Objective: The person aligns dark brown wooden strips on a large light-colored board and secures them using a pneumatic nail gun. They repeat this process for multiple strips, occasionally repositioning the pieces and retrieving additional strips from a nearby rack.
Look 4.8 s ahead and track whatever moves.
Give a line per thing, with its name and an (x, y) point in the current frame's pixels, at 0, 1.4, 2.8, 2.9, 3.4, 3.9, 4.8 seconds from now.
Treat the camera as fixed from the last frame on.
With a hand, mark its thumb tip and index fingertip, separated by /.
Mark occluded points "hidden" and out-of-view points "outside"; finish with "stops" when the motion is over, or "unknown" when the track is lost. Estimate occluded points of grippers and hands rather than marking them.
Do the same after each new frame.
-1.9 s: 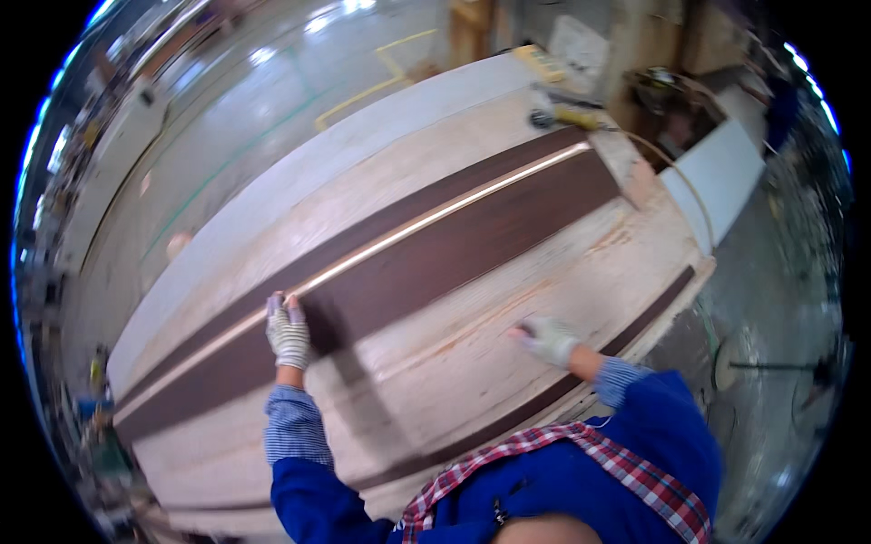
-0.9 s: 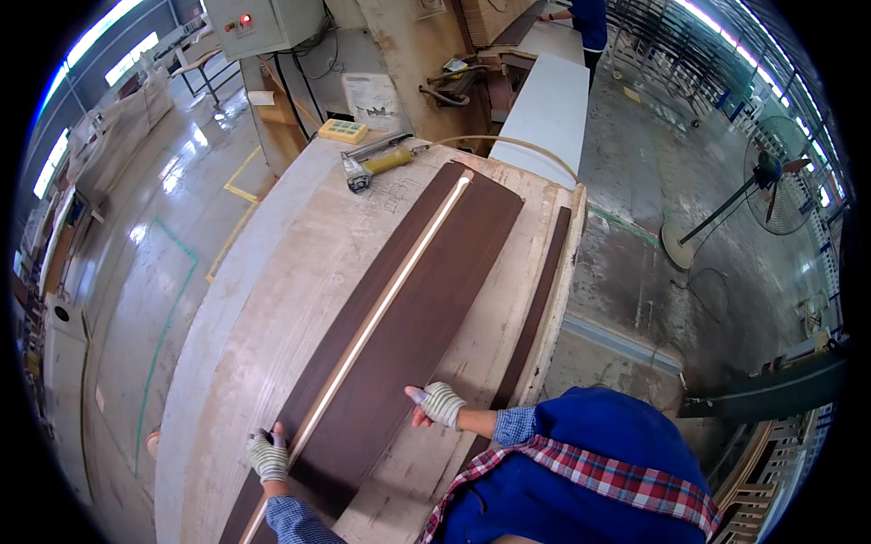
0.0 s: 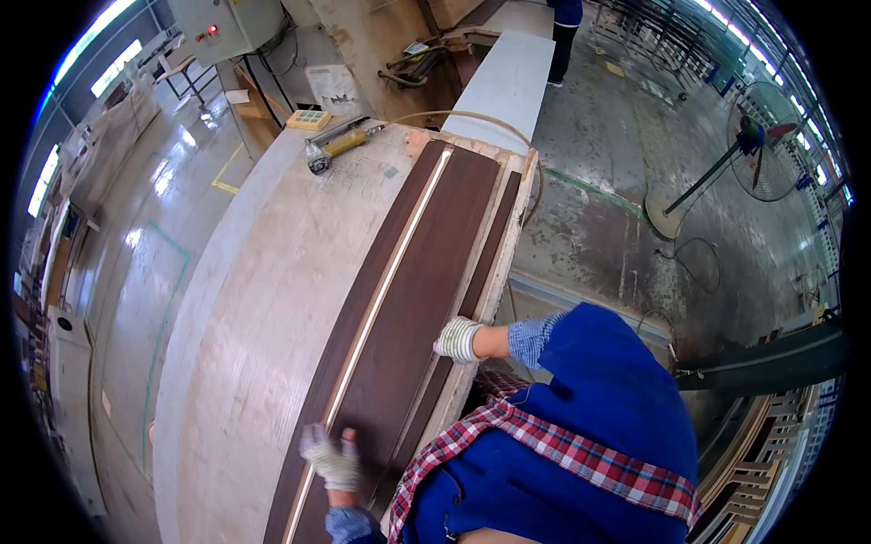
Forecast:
narrow dark brown strip: (427, 401) (342, 356) (367, 305) (371, 300) (361, 298) (362, 300) hidden
yellow pneumatic nail gun: (336, 143) (336, 143) (336, 143) (336, 143) (329, 153) (465, 95) (469, 131)
left hand: (354, 433)/(331, 430) (311, 476)/(287, 471) (429, 235)/(406, 230) (427, 231)/(406, 225) (430, 230)/(412, 227) (427, 229)/(410, 221) (473, 266)/(451, 261)
right hand: (452, 354)/(449, 345) (400, 275)/(382, 241) (421, 195)/(412, 182) (411, 178)/(401, 162) (339, 157)/(331, 147) (471, 107)/(467, 108) (480, 143)/(475, 143)

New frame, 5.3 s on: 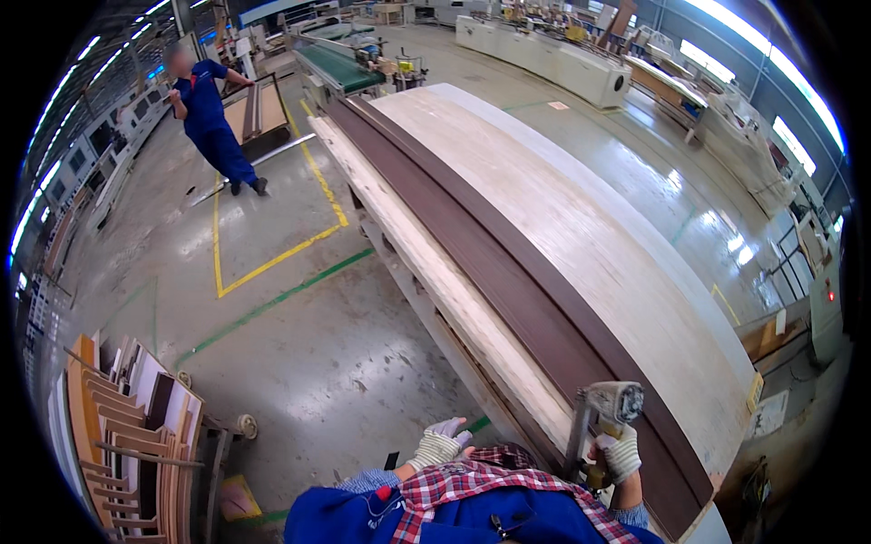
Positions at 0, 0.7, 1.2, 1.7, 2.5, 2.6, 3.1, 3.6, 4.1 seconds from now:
yellow pneumatic nail gun: (599, 428) (409, 188) (369, 128) (362, 91) (356, 94) (356, 94) (362, 116) (324, 304) (381, 397)
left hand: (468, 452)/(465, 437) (339, 235)/(337, 235) (356, 141)/(353, 137) (371, 130)/(369, 124) (371, 128)/(371, 124) (371, 128)/(370, 124) (358, 121)/(357, 117) (408, 172)/(418, 156) (515, 270)/(534, 252)
right hand: (598, 437)/(598, 431) (410, 203)/(412, 203) (369, 141)/(372, 144) (361, 96)/(367, 97) (355, 97)/(357, 97) (354, 97)/(357, 98) (355, 127)/(370, 128) (316, 306)/(324, 329) (369, 385)/(370, 404)

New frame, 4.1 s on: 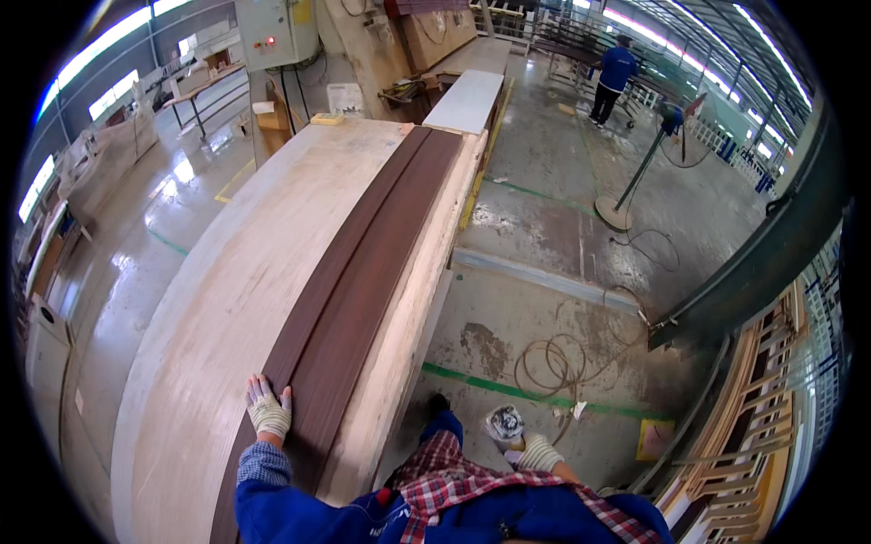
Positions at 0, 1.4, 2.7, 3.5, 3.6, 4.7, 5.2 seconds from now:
wide dark brown panel with white back: (361, 313) (361, 313) (322, 278) (413, 260) (410, 264) (400, 252) (402, 240)
narrow dark brown strip: (320, 296) (320, 296) (303, 264) hidden hidden hidden hidden
yellow pneumatic nail gun: (508, 432) (365, 143) (363, 135) stops
left hand: (287, 393)/(259, 378) (398, 245)/(371, 241) (366, 269)/(360, 299) (351, 385)/(349, 387) (351, 388)/(348, 390) (364, 342)/(363, 347) (344, 271)/(339, 286)
right hand: (501, 454)/(513, 443) (371, 153)/(355, 152) (395, 157)/(403, 148) (454, 194)/(438, 195) (453, 198)/(437, 199) (445, 194)/(433, 182) (438, 174)/(443, 156)

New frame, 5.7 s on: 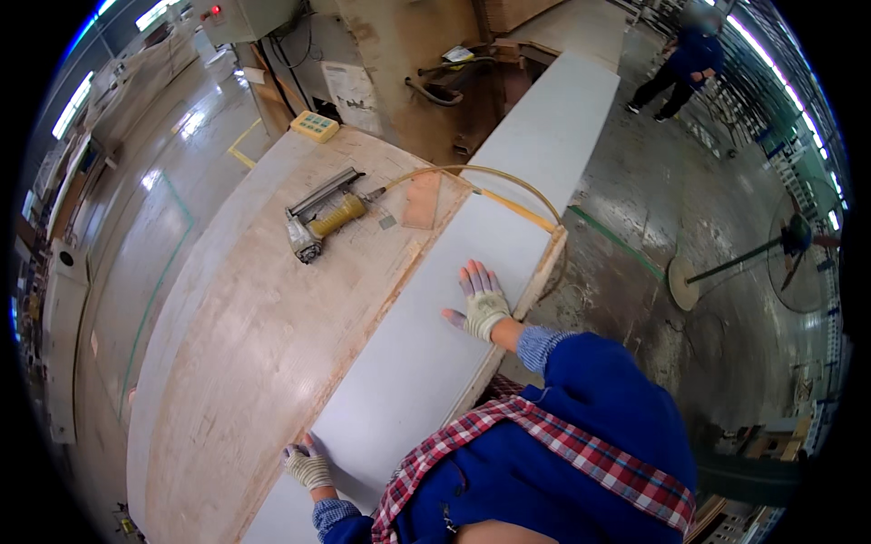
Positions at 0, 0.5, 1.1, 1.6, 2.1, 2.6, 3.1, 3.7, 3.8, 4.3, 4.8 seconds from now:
wide dark brown panel with white back: (381, 401) (266, 536) stops
yellow pneumatic nail gun: (324, 218) (324, 218) (323, 222) (385, 335) outside outside outside outside outside outside outside
small flat wooden block: (422, 200) (424, 193) (361, 410) outside outside outside outside outside outside outside outside
left hand: (306, 435)/(301, 447) (439, 224)/(425, 211) (372, 421)/(370, 399) outside outside outside outside outside outside outside outside
right hand: (448, 315)/(466, 269) (436, 249)/(448, 222) (350, 216)/(342, 209) (405, 307)/(402, 296) (286, 542)/(288, 531) outside outside outside outside outside outside

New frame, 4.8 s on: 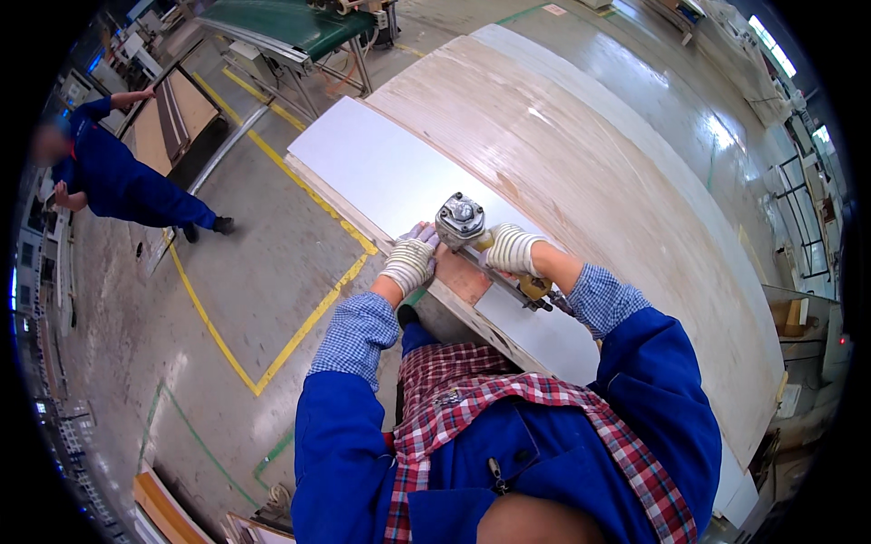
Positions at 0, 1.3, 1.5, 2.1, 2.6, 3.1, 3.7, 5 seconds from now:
yellow pneumatic nail gun: (485, 249) (654, 397) (665, 412) (696, 444) (710, 459) (719, 473) (726, 480) (732, 491)
small flat wooden block: (460, 275) (618, 403) (631, 417) (667, 449) (688, 464) (699, 478) (711, 486) (719, 491)
left hand: (430, 262)/(438, 234) (596, 394)/(601, 371) (610, 410)/(615, 386) (650, 444)/(657, 428) (675, 461)/(680, 448) (687, 476)/(694, 463) (700, 485)/(707, 472) (710, 492)/(715, 484)
right hand: (486, 261)/(478, 257) (651, 409)/(650, 406) (662, 423)/(662, 421) (692, 454)/(691, 450) (707, 467)/(706, 465) (715, 480)/(714, 478) (724, 488)/(722, 483) (730, 499)/(730, 495)

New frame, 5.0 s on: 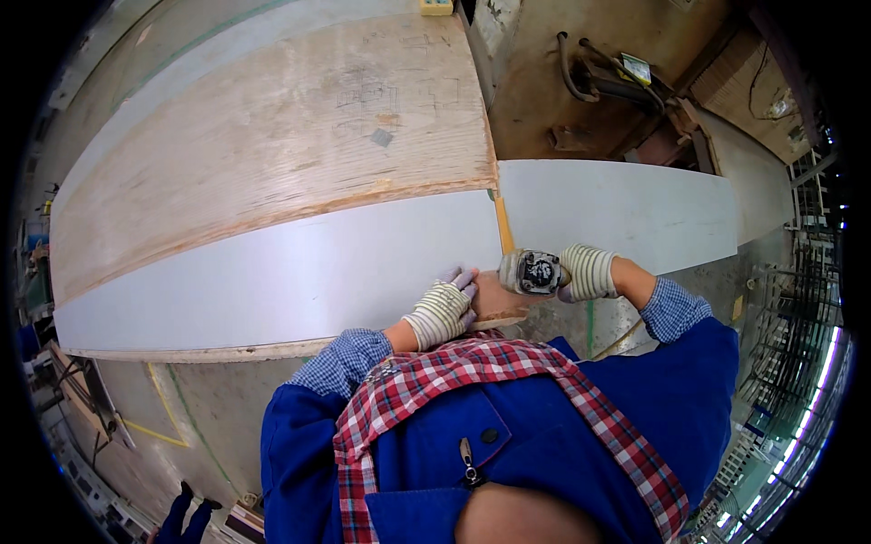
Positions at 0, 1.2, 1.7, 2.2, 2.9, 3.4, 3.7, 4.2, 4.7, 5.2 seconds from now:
wide dark brown panel with white back: (279, 286) (279, 286) (217, 294) (233, 294) (265, 279) (271, 273) (264, 251) (404, 231) (528, 241) (545, 230)
narrow dark brown strip: hidden hidden hidden hidden hidden hidden (245, 260) (406, 230) (530, 235) (563, 227)
yellow pneumatic nail gun: (544, 273) (428, 101) stops
small flat wooden block: (495, 295) (433, 155) stops
left hand: (466, 311)/(474, 286) (397, 161)/(390, 154) (375, 257)/(362, 231) (328, 316)/(315, 289) (231, 339)/(226, 321) (200, 316)/(206, 297) (173, 286)/(148, 274) (264, 272)/(221, 263) (425, 263)/(392, 230) (208, 308)/(181, 292)
right hand: (563, 296)/(558, 284) (516, 259)/(531, 248) (483, 274)/(528, 276) (522, 265)/(530, 276) (560, 267)/(563, 278) (509, 233)/(520, 225) (292, 289)/(309, 248) (520, 251)/(550, 205) (583, 216)/(596, 228) (669, 198)/(668, 206)

